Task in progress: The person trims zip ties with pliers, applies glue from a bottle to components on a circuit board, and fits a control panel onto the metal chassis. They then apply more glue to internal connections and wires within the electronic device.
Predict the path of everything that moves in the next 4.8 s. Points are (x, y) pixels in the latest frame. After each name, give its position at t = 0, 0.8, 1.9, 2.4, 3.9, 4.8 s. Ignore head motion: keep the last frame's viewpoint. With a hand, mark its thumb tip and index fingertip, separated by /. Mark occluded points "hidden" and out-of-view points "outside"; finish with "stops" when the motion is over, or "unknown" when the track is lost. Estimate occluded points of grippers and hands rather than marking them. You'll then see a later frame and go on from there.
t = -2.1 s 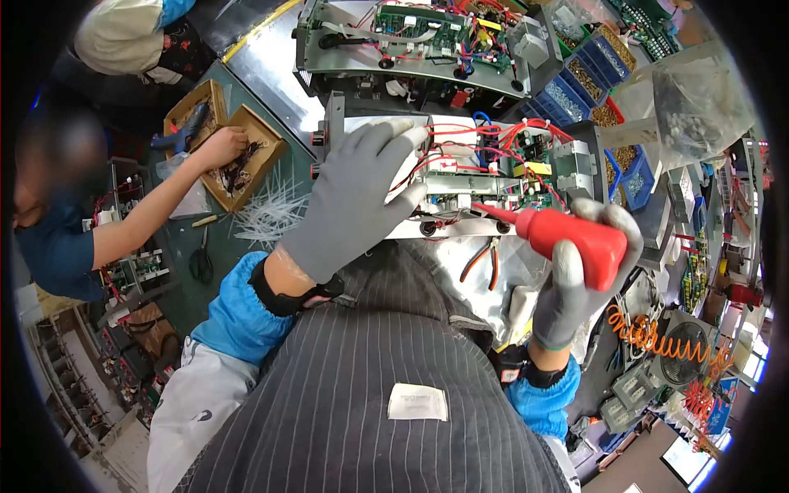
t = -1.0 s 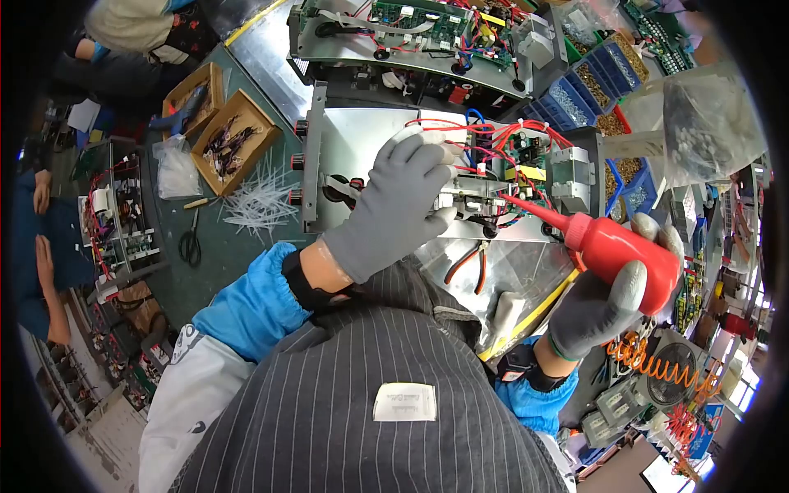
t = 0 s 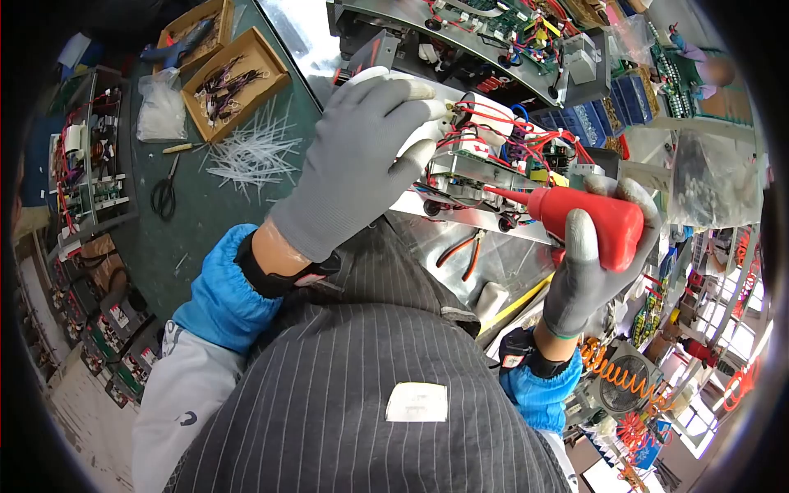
red glue bottle: (584, 221) hidden (616, 239) (589, 293) (519, 264) (517, 263)
left hand: (415, 144)/(436, 110) (413, 142)/(432, 113) (417, 145)/(435, 120) (440, 213)/(466, 192) (426, 224)/(443, 202) (421, 222)/(449, 205)

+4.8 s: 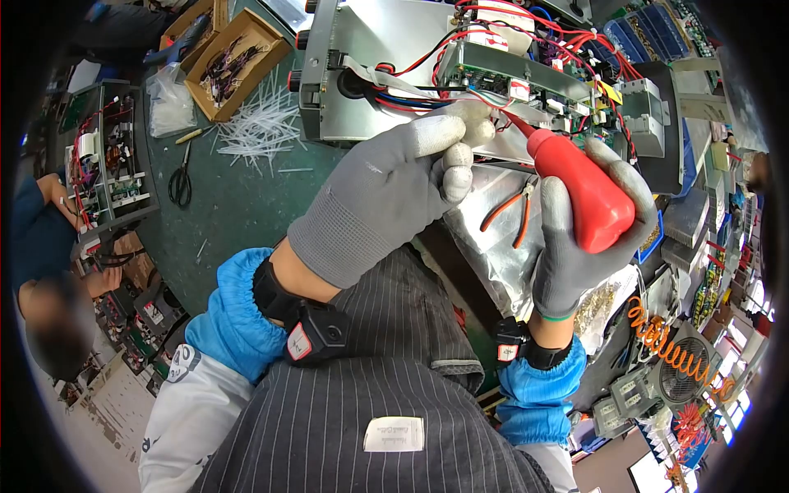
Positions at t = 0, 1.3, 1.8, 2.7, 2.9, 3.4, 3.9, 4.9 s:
red glue bottle: (578, 185) (590, 188) (599, 193) (597, 211) (630, 228) (654, 247) (635, 187) (620, 184)
left hand: (426, 133)/(467, 115) (430, 122)/(478, 110) (428, 128)/(468, 114) (458, 179)/(470, 133) (469, 167)/(490, 129) (524, 182)/(546, 127) (506, 193)/(540, 140) (511, 185)/(544, 141)
right hand: (542, 180)/(619, 165) (551, 181)/(630, 169) (569, 184)/(641, 173) (578, 213)/(641, 208) (646, 242)/(657, 215) (669, 266)/(677, 238) (617, 184)/(671, 173) (585, 181)/(653, 171)

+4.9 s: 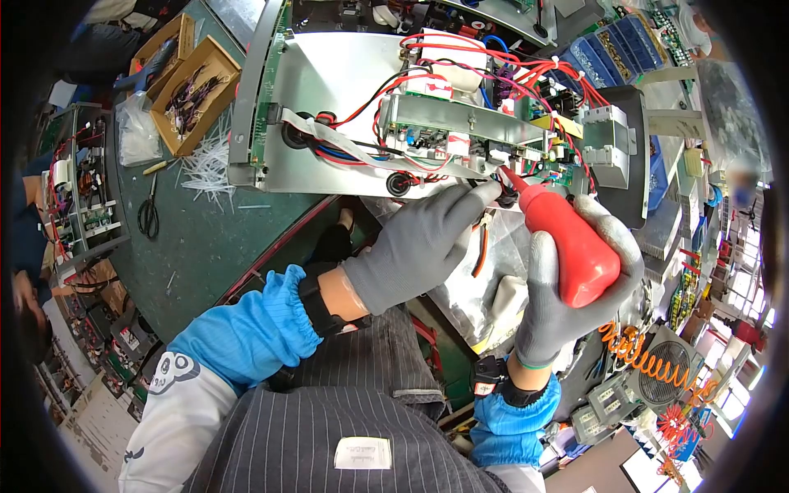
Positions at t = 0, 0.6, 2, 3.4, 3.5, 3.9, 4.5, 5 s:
red glue bottle: (567, 239) (548, 242) (610, 266) (616, 248) (616, 248) (616, 249) (610, 243) (611, 243)
left hand: (457, 231)/(491, 186) (463, 230)/(492, 187) (522, 185)/(570, 163) (507, 181)/(550, 167) stops
right hand: (529, 236)/(606, 223) (509, 238)/(582, 227) (596, 273)/(625, 262) (593, 254)/(631, 241) (594, 257)/(631, 241) (595, 254)/(629, 241) (589, 246)/(625, 234) (603, 251)/(620, 232)

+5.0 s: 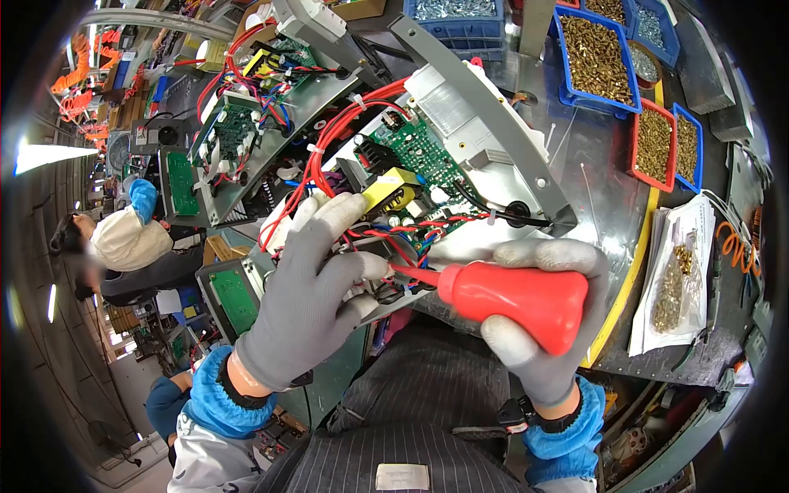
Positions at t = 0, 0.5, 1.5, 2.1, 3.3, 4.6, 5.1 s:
red glue bottle: (510, 298) (607, 303) (449, 491) (108, 224) (109, 70) (121, 168) (133, 192)
metal chassis with control panel: (253, 123) (253, 123) (253, 123) (253, 123) (261, 125) (245, 161) (245, 161)
left hand: (362, 302)/(369, 270) (359, 301)/(370, 247) (200, 377)/(180, 364) (200, 347)/(189, 332) (168, 155)/(163, 141) (167, 230)/(149, 208) (170, 233)/(152, 209)
right hand: (478, 332)/(544, 252) (647, 329)/(633, 258) unknown

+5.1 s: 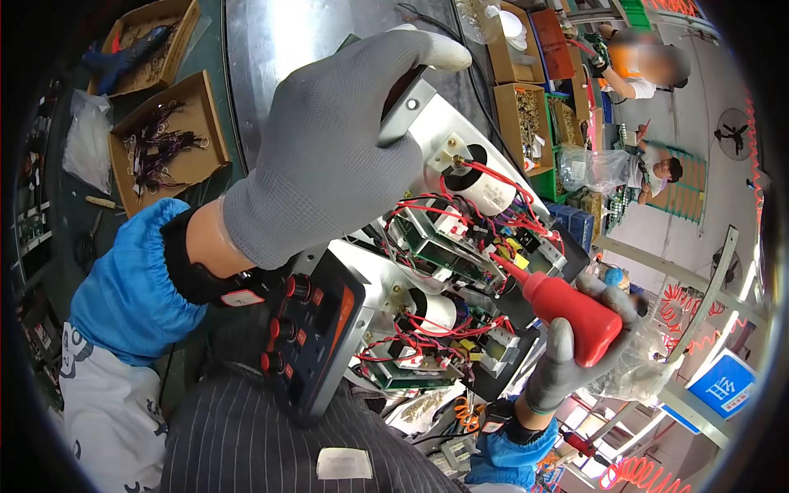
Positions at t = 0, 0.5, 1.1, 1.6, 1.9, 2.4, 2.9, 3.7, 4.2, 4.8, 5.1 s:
red glue bottle: (571, 313) (557, 314) (556, 314) (556, 319) (557, 319) (560, 322) (588, 335) (459, 228) (612, 260) (647, 282) (629, 254)
metal chassis with control panel: (454, 210) (451, 211) (449, 212) (448, 213) (447, 213) (447, 213) (436, 206) (406, 170) (451, 166) stops
right hand: (554, 324)/(613, 290) (525, 323)/(598, 294) (522, 322)/(595, 293) (524, 329)/(598, 298) (525, 328)/(597, 299) (542, 326)/(602, 310) (614, 369)/(642, 300) (406, 233)/(471, 169) (641, 274)/(665, 224) (690, 311)/(682, 253) (669, 279)/(670, 219)

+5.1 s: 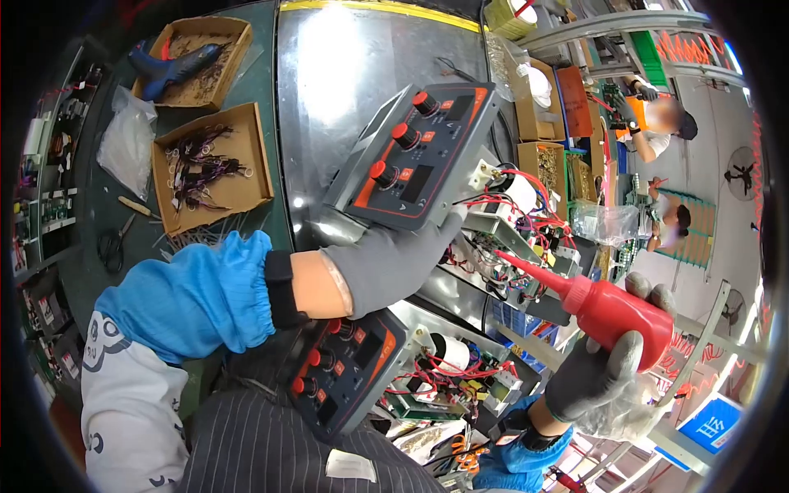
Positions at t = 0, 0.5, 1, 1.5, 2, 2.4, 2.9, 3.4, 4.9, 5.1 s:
red glue bottle: (616, 317) (547, 256) (526, 259) (606, 339) (604, 370) (604, 358) (599, 348) (586, 305) (519, 265) (514, 263)
left hand: (420, 251)/(454, 213) (415, 262)/(445, 233) (402, 281)/(425, 243) (434, 256)/(452, 231) (441, 257)/(466, 224) (441, 248)/(462, 227) (441, 248)/(461, 229) (420, 275)/(443, 242) (407, 283)/(424, 244) (408, 282)/(423, 244)
right hand: (642, 339)/(657, 287) (534, 262)/(590, 214) (510, 266)/(569, 213) (610, 356)/(658, 312) (600, 393)/(650, 350) (594, 390)/(639, 343) (584, 381)/(632, 331) (572, 320)/(639, 276) (496, 263)/(556, 218) (490, 261)/(551, 216)

